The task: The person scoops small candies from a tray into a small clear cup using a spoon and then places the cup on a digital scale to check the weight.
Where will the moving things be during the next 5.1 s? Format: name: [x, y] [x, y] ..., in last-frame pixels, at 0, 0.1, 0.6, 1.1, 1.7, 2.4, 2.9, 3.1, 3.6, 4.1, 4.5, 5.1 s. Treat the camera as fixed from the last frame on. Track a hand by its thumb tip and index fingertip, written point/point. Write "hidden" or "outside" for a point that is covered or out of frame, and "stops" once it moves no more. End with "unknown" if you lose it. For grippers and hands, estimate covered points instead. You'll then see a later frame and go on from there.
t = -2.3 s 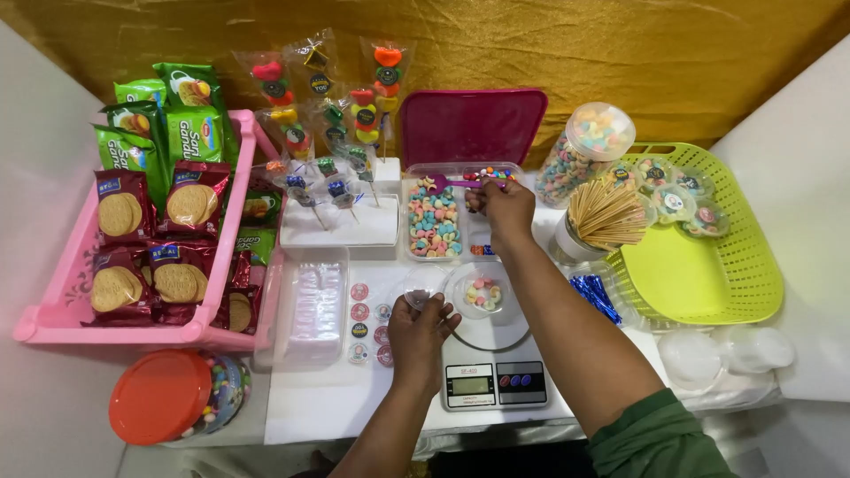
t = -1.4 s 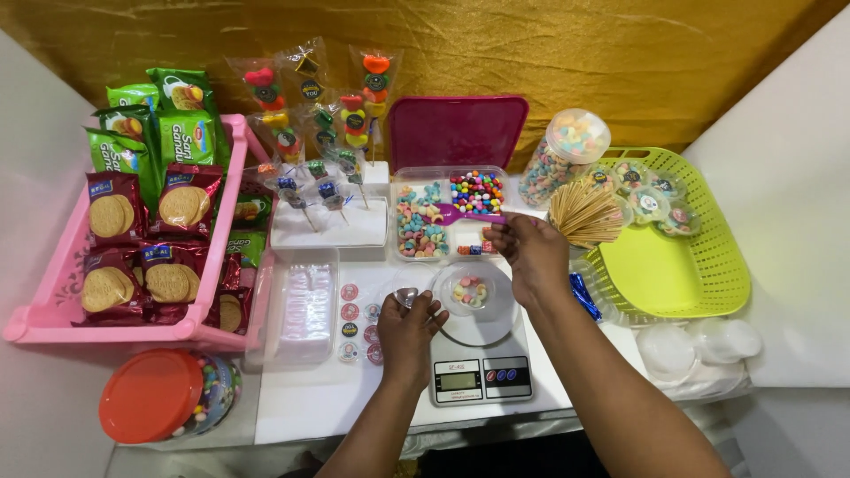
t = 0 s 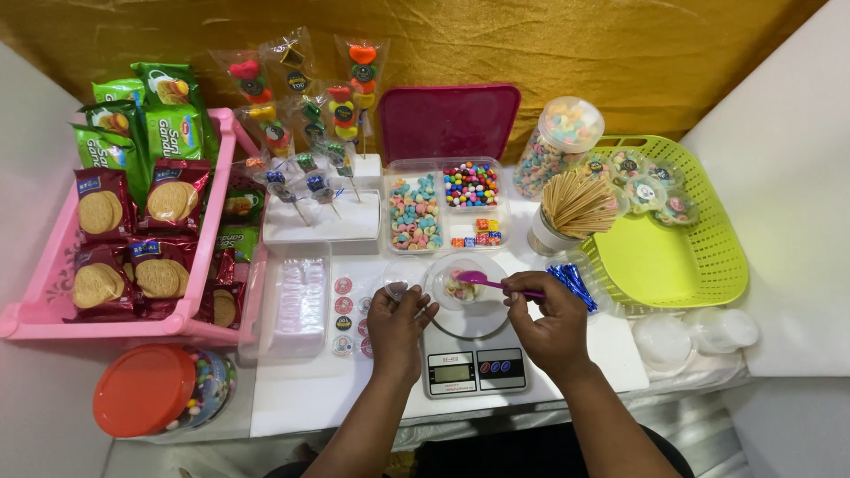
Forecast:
purple plastic spoon: [495, 284] [496, 287] [474, 190] [420, 196] [442, 174] [453, 178] [449, 181] [450, 182] [458, 182] [494, 245] [504, 262] [504, 266]
right hand: [514, 291]/[512, 291] [513, 293]/[510, 293] [494, 195]/[488, 187] [435, 193]/[424, 191] [455, 176]/[447, 168] [474, 179]/[469, 175] [472, 179]/[467, 175] [474, 179]/[470, 175] [485, 180]/[481, 177] [526, 244]/[522, 239] [536, 258]/[531, 252] [532, 263]/[524, 258]

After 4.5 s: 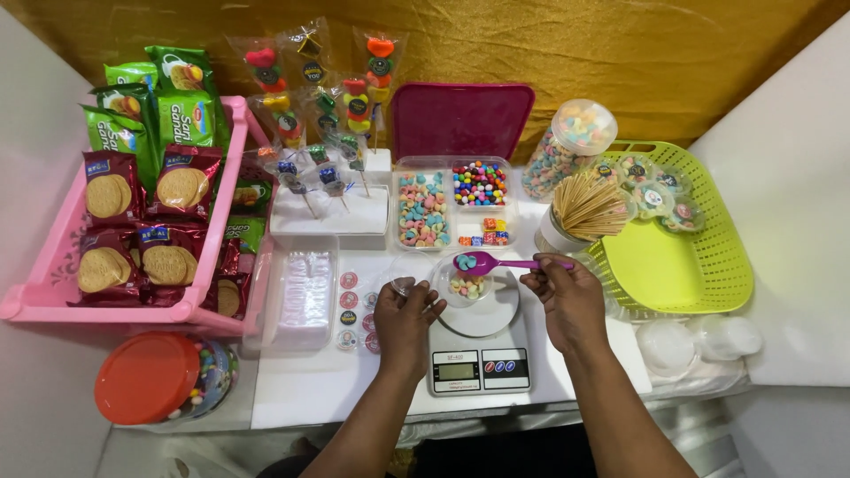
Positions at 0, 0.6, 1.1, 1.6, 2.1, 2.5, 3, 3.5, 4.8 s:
purple plastic spoon: [511, 263] [512, 267] [515, 272] [513, 279] [515, 281] [506, 286] [506, 286] [499, 224] [449, 172]
right hand: [545, 260]/[540, 254] [541, 265]/[533, 260] [543, 272]/[535, 268] [537, 278]/[532, 277] [535, 280]/[529, 281] [526, 289]/[519, 291] [526, 291]/[519, 293] [529, 226]/[518, 220] [462, 174]/[453, 169]

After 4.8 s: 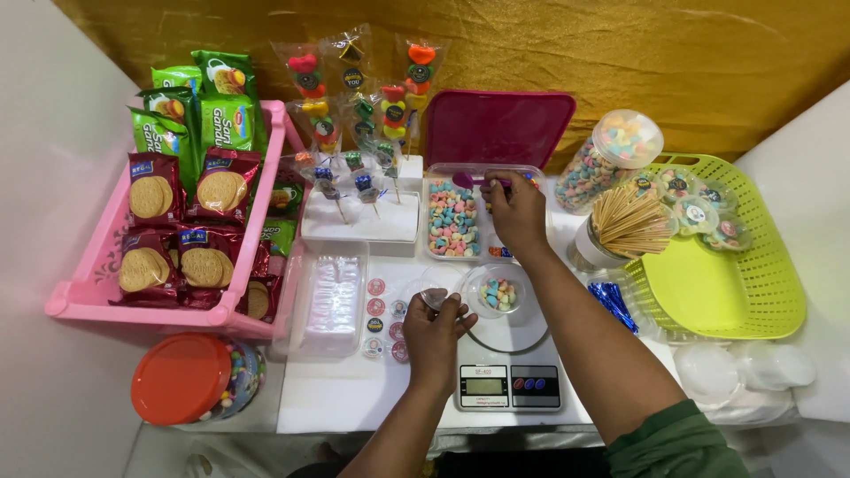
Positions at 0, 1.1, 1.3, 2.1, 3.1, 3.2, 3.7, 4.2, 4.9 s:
purple plastic spoon: [482, 181] [474, 185] [477, 184] [477, 184] [536, 264] [542, 275] [543, 290] [540, 301] [553, 262]
right hand: [496, 183]/[485, 177] [496, 180]/[487, 178] [505, 184]/[497, 177] [503, 181]/[497, 176] [577, 267]/[568, 259] [582, 278]/[574, 270] [578, 292]/[566, 288] [563, 312]/[553, 313] [585, 268]/[577, 263]

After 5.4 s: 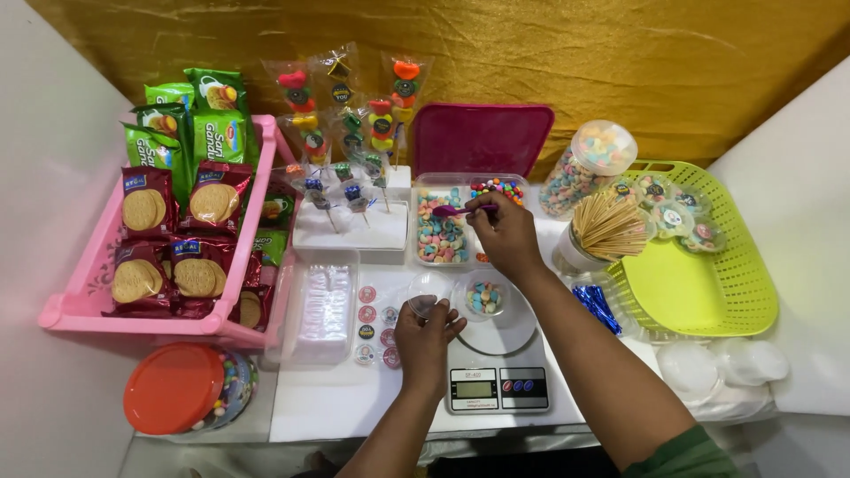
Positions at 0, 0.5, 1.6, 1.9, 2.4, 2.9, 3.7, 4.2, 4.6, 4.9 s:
purple plastic spoon: [464, 210] [464, 185] [479, 194] [486, 210] [529, 281] [518, 292] [536, 289] [461, 233] [471, 192] [464, 196]
right hand: [477, 211]/[468, 208] [476, 191]/[468, 185] [503, 193]/[499, 190] [516, 211]/[512, 207] [562, 279]/[556, 271] [541, 297]/[532, 293] [564, 292]/[553, 292] [476, 240]/[466, 233] [486, 195]/[480, 190] [469, 205]/[458, 194]

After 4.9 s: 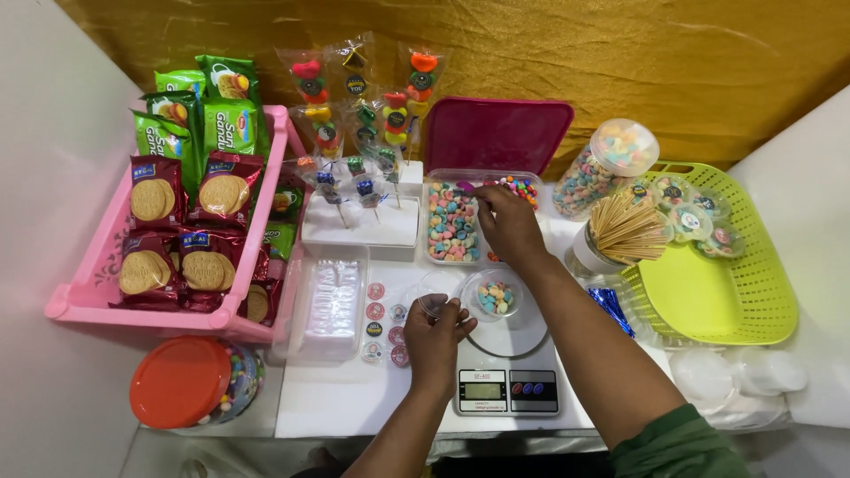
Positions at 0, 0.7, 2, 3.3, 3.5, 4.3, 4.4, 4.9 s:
purple plastic spoon: [477, 194] [487, 190] [552, 276] [545, 286] [539, 239] [476, 191] stops
right hand: [481, 203]/[471, 191] [510, 186]/[501, 183] [589, 274]/[577, 268] [579, 288]/[567, 282] [575, 246]/[562, 236] [499, 191]/[491, 184] [505, 190]/[498, 187] [503, 193]/[495, 190]

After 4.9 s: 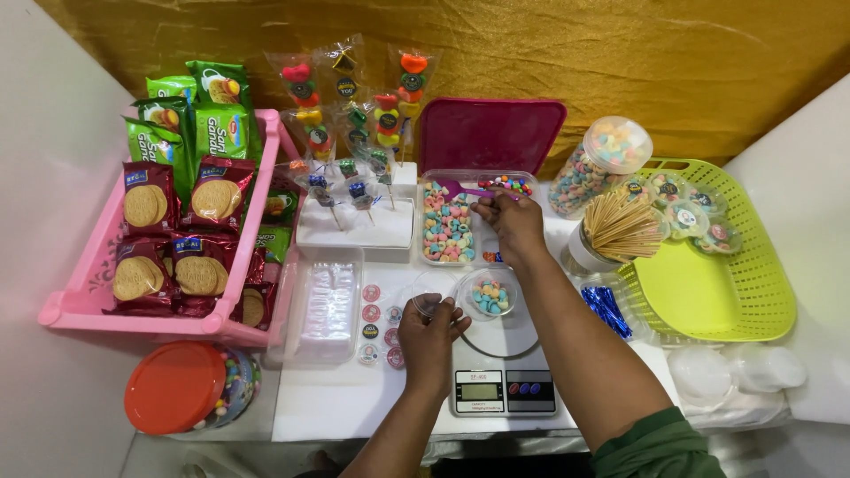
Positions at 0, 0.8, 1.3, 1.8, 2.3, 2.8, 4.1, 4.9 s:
purple plastic spoon: [473, 191] [479, 191] [473, 190] [484, 195] [501, 211] [547, 278] [539, 293] [529, 308]
right hand: [498, 194]/[490, 191] [506, 195]/[499, 193] [493, 190]/[485, 187] [508, 198]/[502, 196] [532, 213]/[523, 210] [582, 278]/[569, 272] [560, 305]/[547, 299] [553, 314]/[536, 311]

